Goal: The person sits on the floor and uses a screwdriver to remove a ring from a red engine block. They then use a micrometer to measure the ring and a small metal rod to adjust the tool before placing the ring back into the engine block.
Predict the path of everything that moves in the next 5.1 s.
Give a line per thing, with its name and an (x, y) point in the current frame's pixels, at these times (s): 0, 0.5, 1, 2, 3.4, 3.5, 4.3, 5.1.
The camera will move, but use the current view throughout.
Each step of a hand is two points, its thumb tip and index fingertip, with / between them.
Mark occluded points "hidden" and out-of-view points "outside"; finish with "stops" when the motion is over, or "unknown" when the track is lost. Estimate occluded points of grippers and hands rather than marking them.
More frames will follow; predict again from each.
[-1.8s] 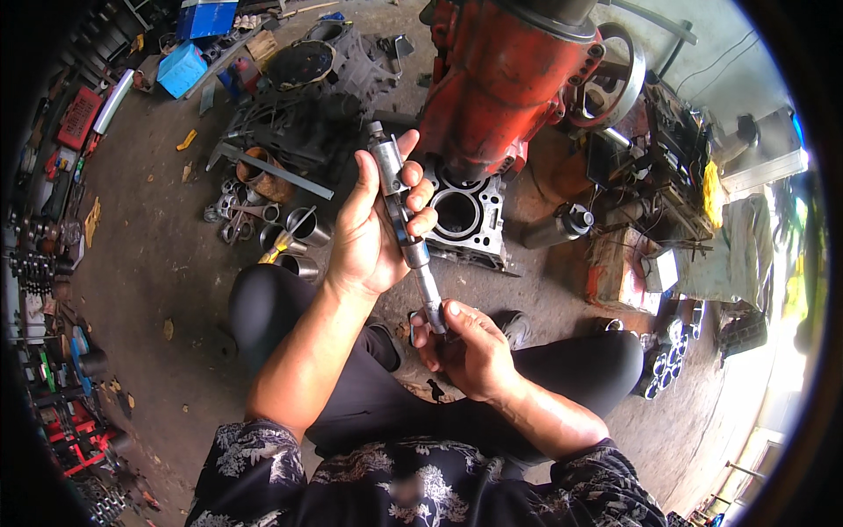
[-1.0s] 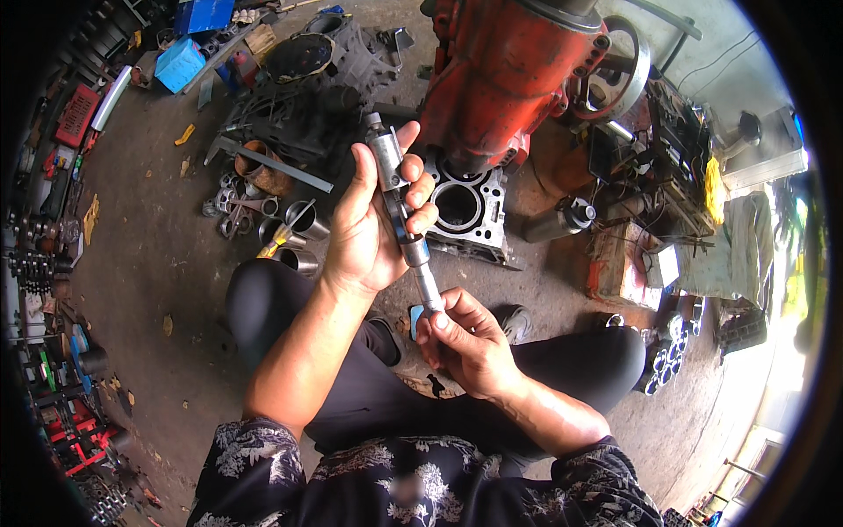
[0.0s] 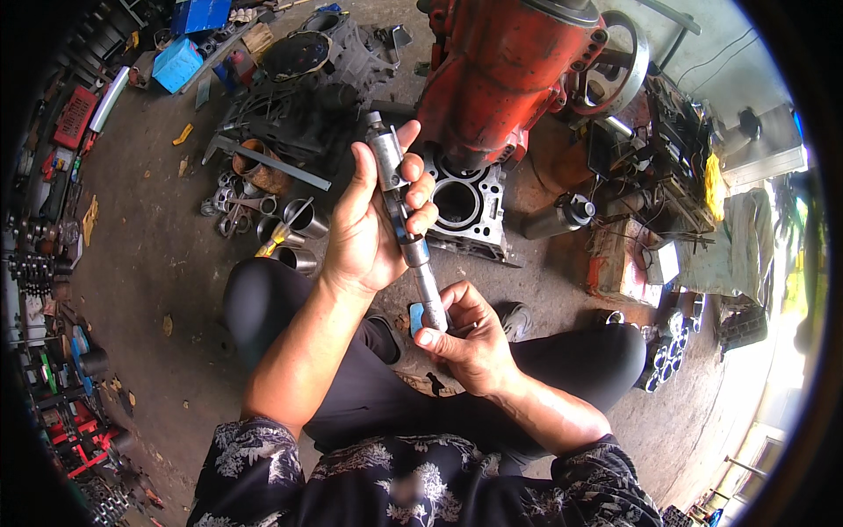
steel micrometer with cutter holder: (402, 220) (401, 220) (451, 239) (447, 246) (442, 252) (443, 248) (446, 211) (456, 218)
long silver hex key: hidden (440, 268) (484, 270) (486, 277) (482, 272) (486, 270) (486, 210) (503, 257)
left hand: (346, 146)/(419, 125) (340, 148)/(412, 127) (443, 213)/(466, 176) (462, 225)/(468, 206) (449, 212)/(463, 201) (445, 206)/(460, 194) (456, 211)/(448, 178) (467, 229)/(453, 193)
right hand: (419, 330)/(435, 310) (442, 304)/(432, 281) (489, 275)/(474, 270) (475, 287)/(479, 266) (480, 279)/(483, 259) (486, 273)/(487, 253) (454, 250)/(469, 245) (488, 258)/(496, 229)

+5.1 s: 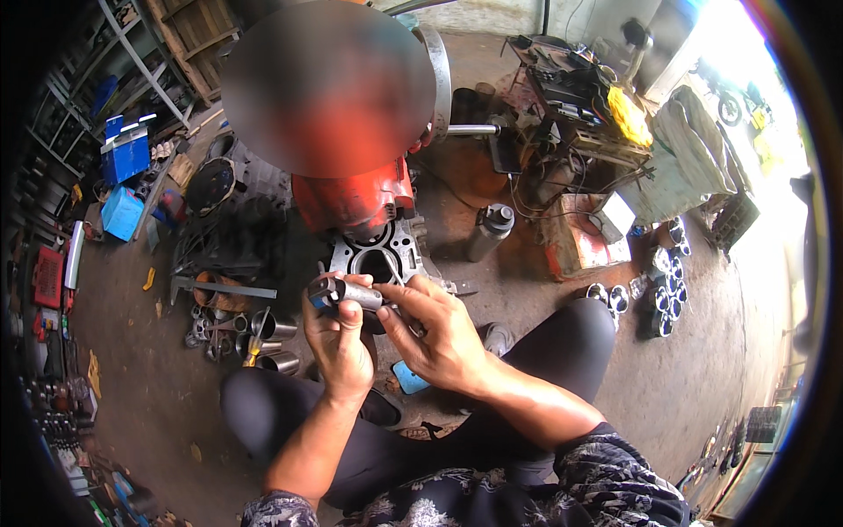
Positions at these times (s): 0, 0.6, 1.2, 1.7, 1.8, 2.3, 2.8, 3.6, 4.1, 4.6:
steel micrometer with cutter holder: (342, 298) (350, 295) (357, 293) (364, 303) (379, 322) (406, 318) (409, 303) (401, 319) (361, 349) (370, 346)
long silver hex key: (399, 311) hidden hidden (413, 298) (499, 193) hidden hidden (585, 144) (422, 257) (413, 268)
small dark hex key: hidden hidden hidden hidden hidden hidden hidden hidden (394, 310) (378, 328)
left hand: (345, 307)/(339, 276) (367, 306)/(346, 273) (373, 298)/(348, 275) (332, 281)/(338, 263) (324, 284)/(345, 265) (358, 277)/(383, 265) (366, 265)/(391, 256) (342, 269)/(377, 256) (293, 294)/(337, 269) (310, 298)/(348, 268)
right hand: (385, 318)/(383, 291) (395, 308)/(388, 290) (401, 305)/(395, 284) (418, 288)/(416, 266) (500, 229)/(497, 223) (577, 116)/(593, 123) (584, 120)/(586, 124) (610, 169)/(591, 166) (404, 304)/(408, 306) (390, 330)/(394, 320)

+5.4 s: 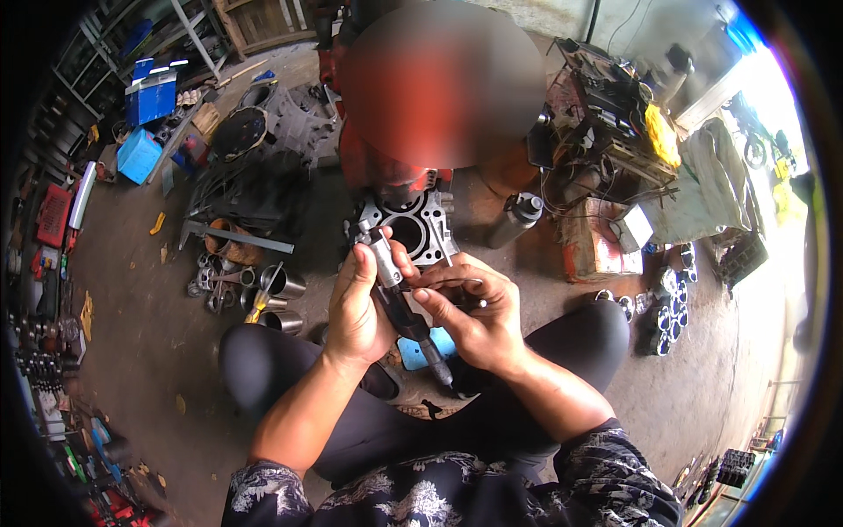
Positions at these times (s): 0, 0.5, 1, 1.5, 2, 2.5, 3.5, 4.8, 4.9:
steel micrometer with cutter holder: (399, 303) (389, 281) (378, 265) (364, 255) (390, 272) (398, 295) stops
long silver hex key: (443, 246) (433, 260) (414, 264) (387, 279) (413, 283) (457, 243) (453, 264) (451, 265) (450, 257)
small dark hex key: (412, 289) (406, 286) (407, 299) (408, 313) (409, 328) (427, 285) stops
left hand: (350, 247)/(389, 229) (367, 246)/(387, 236) (367, 236)/(378, 232) (366, 232)/(380, 235) (364, 232)/(385, 224) (351, 237)/(404, 214) (348, 235)/(393, 211) stops
right hand: (418, 298)/(420, 285) (416, 301)/(415, 286) (411, 305)/(402, 288) (411, 326)/(384, 289) (421, 311)/(413, 301) (463, 279)/(466, 275) (439, 308)/(450, 295) (444, 299)/(447, 288) (444, 295)/(446, 284)

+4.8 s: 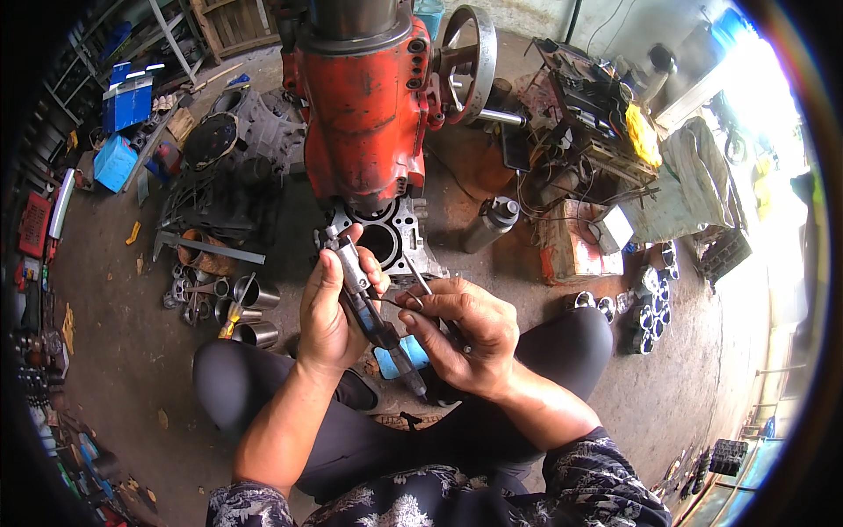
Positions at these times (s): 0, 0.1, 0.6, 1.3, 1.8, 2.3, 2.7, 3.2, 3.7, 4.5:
steel micrometer with cutter holder: (367, 310) (367, 311) (368, 310) (362, 296) (364, 299) (365, 321) (338, 305) (343, 304) (344, 302) (315, 289)
long silver hex key: (420, 279) (419, 271) (407, 282) (396, 297) (410, 300) (433, 286) (397, 281) (374, 300) (373, 304) (374, 295)
small dark hex key: (390, 302) (391, 299) (387, 306) (382, 328) (391, 328) (415, 290) hidden hidden hidden hidden
left hand: (317, 254)/(359, 226) (317, 254)/(358, 226) (324, 255)/(358, 231) (327, 253)/(354, 230) (319, 253)/(349, 231) (320, 246)/(370, 236) (284, 238)/(334, 217) (278, 242)/(330, 212) (279, 250)/(321, 205) (248, 237)/(290, 193)
right hand: (414, 315)/(416, 305) (414, 311)/(415, 301) (401, 326)/(409, 310) (394, 335)/(391, 319) (402, 335)/(399, 315) (431, 300)/(411, 279) (391, 311)/(383, 300) (374, 313)/(363, 338) (376, 314)/(374, 348) (370, 324)/(364, 342)

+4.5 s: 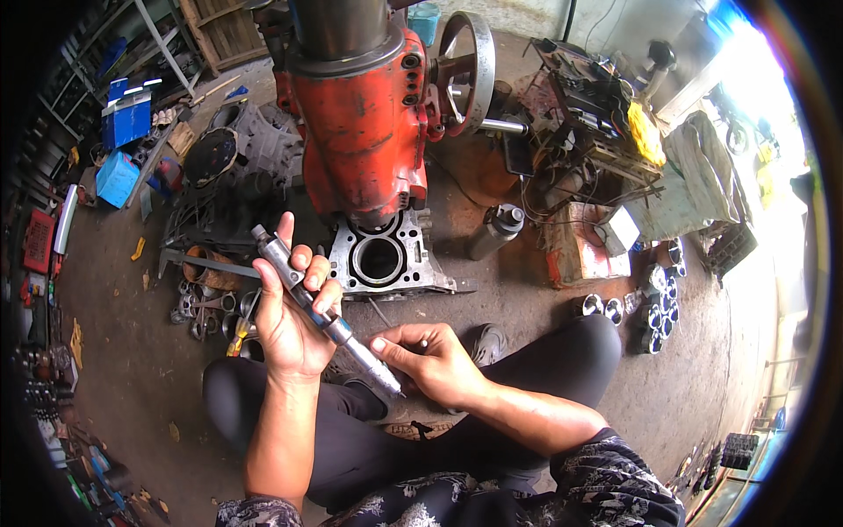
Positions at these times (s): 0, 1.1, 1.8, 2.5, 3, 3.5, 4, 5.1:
steel micrometer with cutter holder: (320, 311) (304, 307) (305, 307) (305, 307) (308, 303) (309, 296) (310, 303) (356, 304)
long silver hex key: (379, 314) hidden hidden hidden hidden hidden hidden (403, 325)
left hand: (250, 263)/(290, 215) (230, 258)/(275, 209) (232, 259)/(275, 210) (228, 259)/(275, 209) (239, 255)/(283, 208) (238, 257)/(280, 207) (231, 257)/(284, 206) (352, 309)/(355, 239)
right hand: (376, 343)/(371, 360) (376, 360)/(363, 388) (373, 361)/(367, 390) (379, 359)/(365, 395) (378, 357)/(367, 392) (382, 354)/(367, 382) (386, 360)/(373, 390) (408, 336)/(405, 331)

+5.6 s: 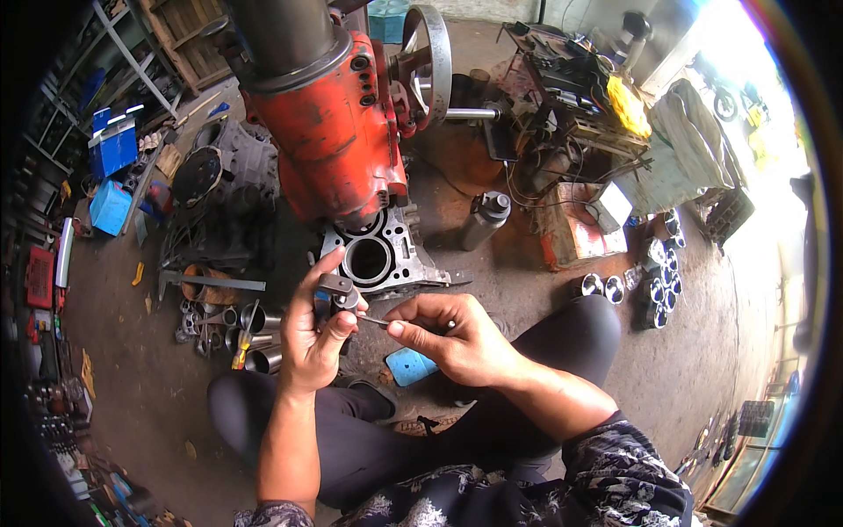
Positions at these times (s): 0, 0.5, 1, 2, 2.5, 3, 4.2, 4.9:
steel micrometer with cutter holder: (337, 303) (341, 310) (345, 306) (374, 323) stops
long silver hex key: (381, 321) (382, 320) (388, 329) (437, 246) (439, 249) (438, 255) hidden (440, 242)
left hand: (354, 318)/(335, 248) (330, 298)/(343, 243) (353, 311)/(349, 254) (311, 274)/(344, 243) (317, 275)/(344, 245) (315, 275)/(342, 247) (317, 274)/(348, 247) (313, 277)/(353, 244)
right hand: (390, 328)/(388, 328) (391, 335)/(391, 322) (395, 344)/(392, 323) (436, 271)/(427, 248) (437, 276)/(431, 251) (433, 282)/(430, 259) unknown

